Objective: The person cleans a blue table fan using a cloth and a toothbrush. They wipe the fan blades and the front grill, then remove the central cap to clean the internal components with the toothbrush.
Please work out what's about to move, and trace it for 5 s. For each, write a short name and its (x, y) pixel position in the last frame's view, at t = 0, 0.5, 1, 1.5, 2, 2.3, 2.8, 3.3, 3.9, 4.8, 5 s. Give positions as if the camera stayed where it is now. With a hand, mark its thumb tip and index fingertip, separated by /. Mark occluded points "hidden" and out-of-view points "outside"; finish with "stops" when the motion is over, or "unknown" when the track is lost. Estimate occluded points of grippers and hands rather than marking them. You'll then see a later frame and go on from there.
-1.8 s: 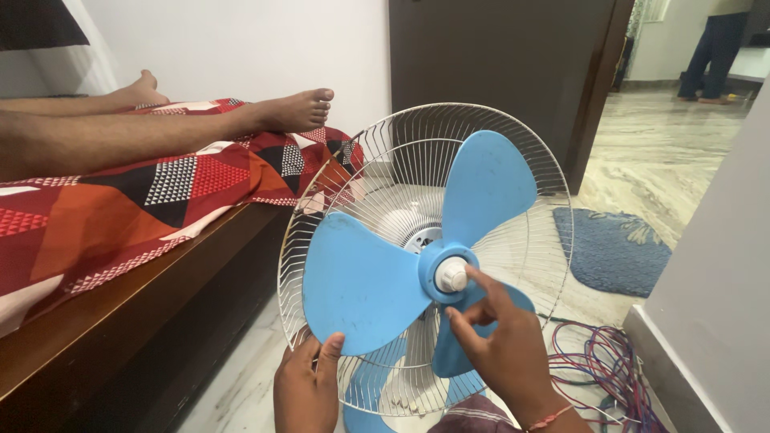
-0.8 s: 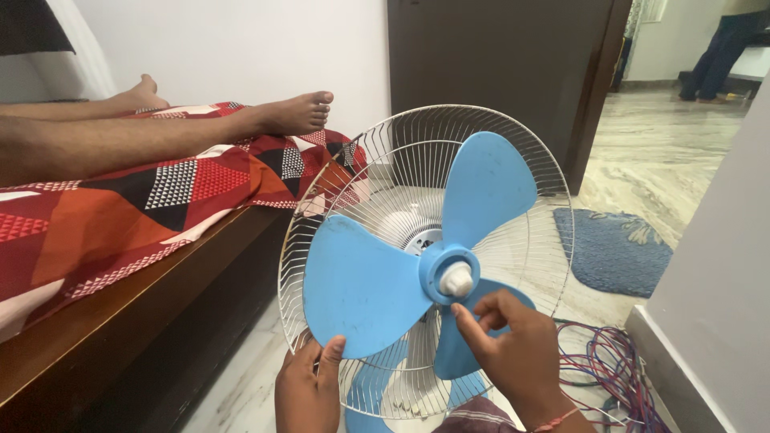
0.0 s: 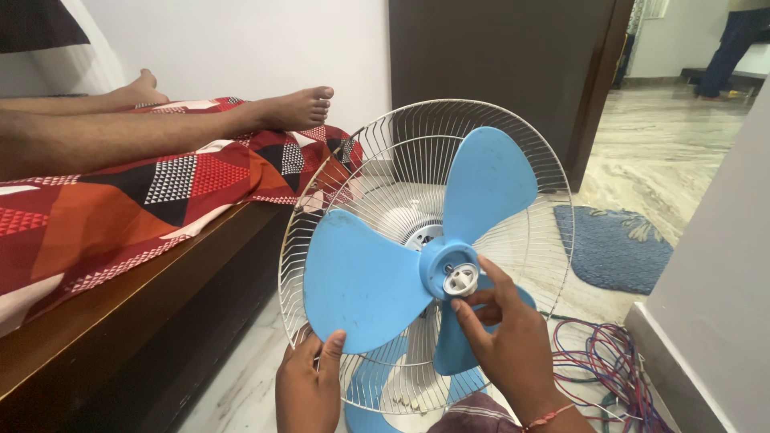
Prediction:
white round fan cap: (461, 279) (462, 284) (465, 283) (467, 306) outside outside outside outside outside outside outside
maroon cloth with white stripes: (474, 417) (474, 417) (474, 417) (474, 417) (474, 417) (474, 417) outside outside outside stops
left hand: (342, 324)/(338, 336) (343, 326)/(339, 338) (349, 337)/(320, 325) (332, 352)/(271, 343) outside/(414, 411) outside/(432, 429) outside outside outside outside outside
right hand: (456, 308)/(479, 260) (459, 307)/(480, 274) (464, 306)/(481, 277) (468, 331)/(480, 314) outside outside outside outside outside outside outside

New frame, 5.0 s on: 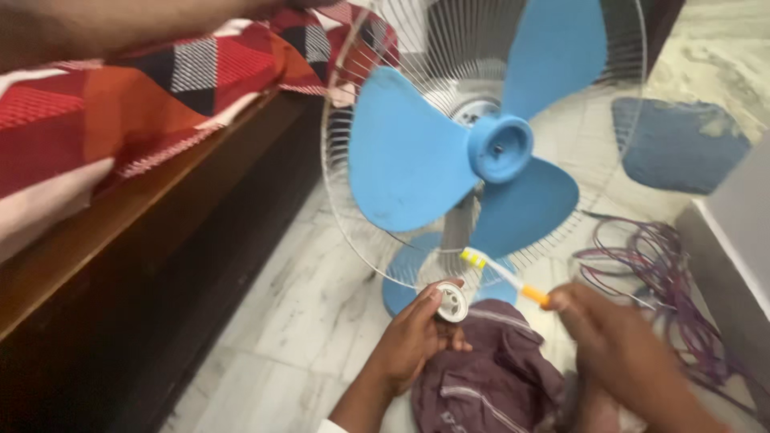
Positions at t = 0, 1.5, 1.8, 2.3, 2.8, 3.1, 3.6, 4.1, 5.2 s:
white round fan cap: (451, 302) (327, 291) (333, 295) (338, 299) (347, 304) (336, 300) (350, 305) (339, 298) (343, 299)
orange and white toothbrush: (529, 292) (329, 322) (307, 341) (312, 328) (333, 318) (354, 313) (342, 324) (341, 344) (350, 343)
left hand: (435, 290)/(463, 287) (283, 260)/(343, 289) (285, 266)/(345, 288) (298, 262)/(351, 286) (310, 268)/(359, 292) (294, 268)/(353, 293) (306, 272)/(356, 304) (308, 272)/(342, 313) (303, 266)/(351, 294)
right hand: (560, 305)/(555, 309) (418, 320)/(396, 295) (407, 319)/(386, 295) (413, 326)/(386, 292) (418, 324)/(396, 293) (426, 326)/(405, 297) (419, 330)/(397, 300) (395, 355)/(386, 329) (401, 349)/(393, 327)

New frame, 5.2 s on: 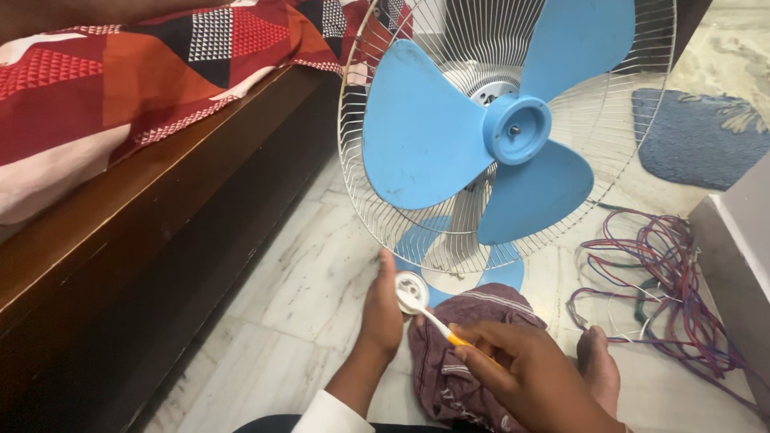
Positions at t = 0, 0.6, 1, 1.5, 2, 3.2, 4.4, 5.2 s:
white round fan cap: (410, 292) (390, 284) (415, 293) (404, 288) (408, 292) stops
orange and white toothbrush: (452, 338) (450, 333) (456, 327) (461, 317) (460, 323) (468, 327) stops
left hand: (380, 253)/(418, 290) (357, 262)/(401, 287) (385, 266)/(422, 298) (370, 257)/(413, 290) (381, 258)/(411, 297) (374, 259)/(415, 302) (377, 258)/(419, 301) (381, 259)/(421, 304)
right hand: (462, 354)/(455, 331) (457, 351)/(457, 330) (463, 347)/(457, 326) (475, 333)/(464, 313) (475, 341)/(463, 319) (484, 336)/(469, 322) (477, 336)/(468, 318) (475, 336)/(470, 323)

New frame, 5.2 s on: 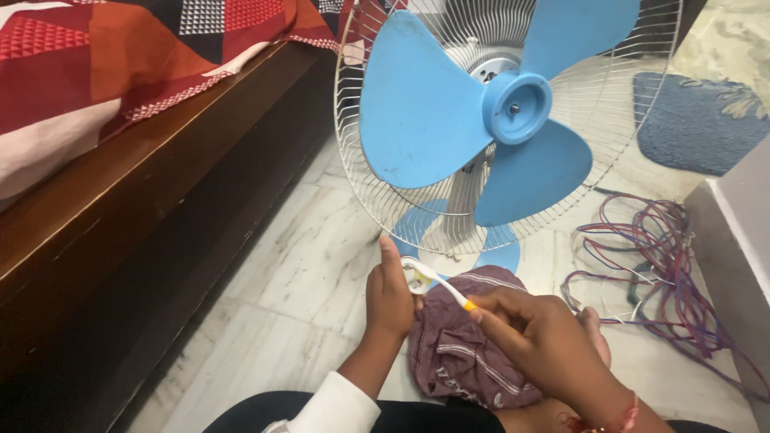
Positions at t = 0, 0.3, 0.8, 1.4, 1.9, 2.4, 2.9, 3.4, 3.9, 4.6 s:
white round fan cap: (415, 277) (412, 274) (414, 278) (413, 274) (418, 278) (415, 278) (405, 274) (408, 272) (409, 267) (439, 267)
orange and white toothbrush: (468, 306) (466, 315) (466, 308) (467, 306) (460, 310) (468, 306) (467, 305) (468, 305) (463, 307) (483, 295)
left hand: (383, 240)/(423, 285) (379, 238)/(418, 279) (388, 239)/(411, 284) (385, 234)/(413, 282) (391, 239)/(411, 284) (384, 244)/(419, 285) (372, 233)/(421, 273) (375, 233)/(419, 283) (385, 235)/(415, 280) (418, 251)/(444, 270)
right hand: (476, 318)/(472, 305) (478, 325)/(470, 310) (479, 321)/(468, 304) (476, 317)/(469, 302) (472, 320)/(462, 308) (475, 316)/(468, 304) (471, 321)/(469, 299) (473, 318)/(472, 301) (472, 319)/(463, 304) (489, 310)/(488, 297)

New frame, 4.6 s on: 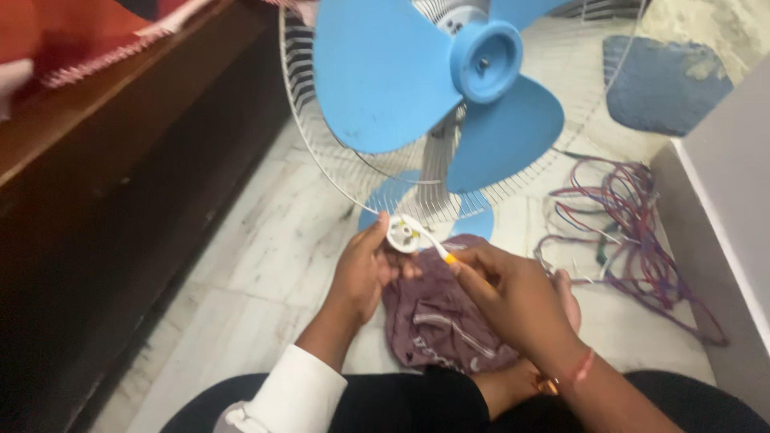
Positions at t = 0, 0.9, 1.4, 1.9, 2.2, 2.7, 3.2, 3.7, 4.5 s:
white round fan cap: (404, 233) (413, 230) (411, 231) (411, 226) (406, 228) (404, 226) (413, 230) (421, 234) (388, 214)
left hand: (382, 217)/(409, 236) (409, 239)/(410, 216) (412, 244)/(404, 206) (415, 247)/(409, 203) (414, 247)/(406, 204) (413, 251)/(402, 207) (418, 255)/(411, 208) (429, 253)/(421, 213) (367, 212)/(398, 213)
right hand: (455, 273)/(454, 260) (460, 268)/(457, 261) (461, 270)/(460, 265) (459, 267)/(463, 263) (459, 271)/(459, 263) (458, 272)/(455, 259) (447, 277)/(442, 268) (464, 268)/(461, 248) (451, 270)/(448, 242)

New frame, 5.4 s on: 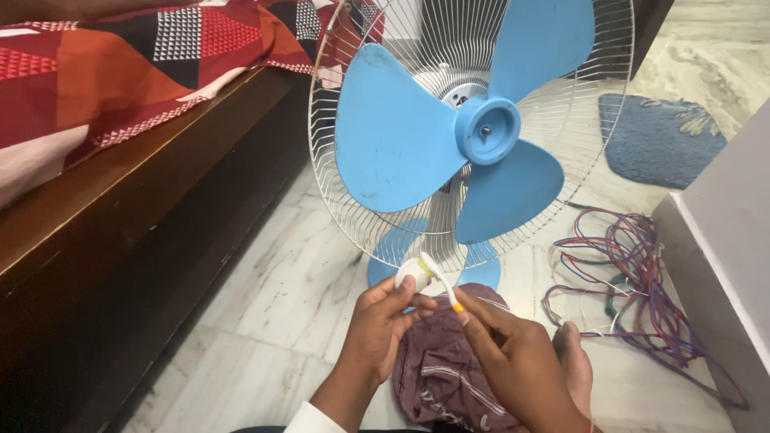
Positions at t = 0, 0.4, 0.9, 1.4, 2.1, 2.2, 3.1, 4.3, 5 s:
white round fan cap: (413, 274) (419, 287) (430, 283) (428, 279) (405, 272) (406, 270) (398, 261) (409, 268) (413, 272)
left hand: (409, 278)/(425, 270) (432, 297)/(416, 262) (433, 292)/(431, 260) (428, 290)/(424, 256) (415, 273)/(400, 256) (415, 273)/(404, 258) (405, 270)/(392, 245) (398, 265)/(412, 247) (407, 271)/(409, 248)

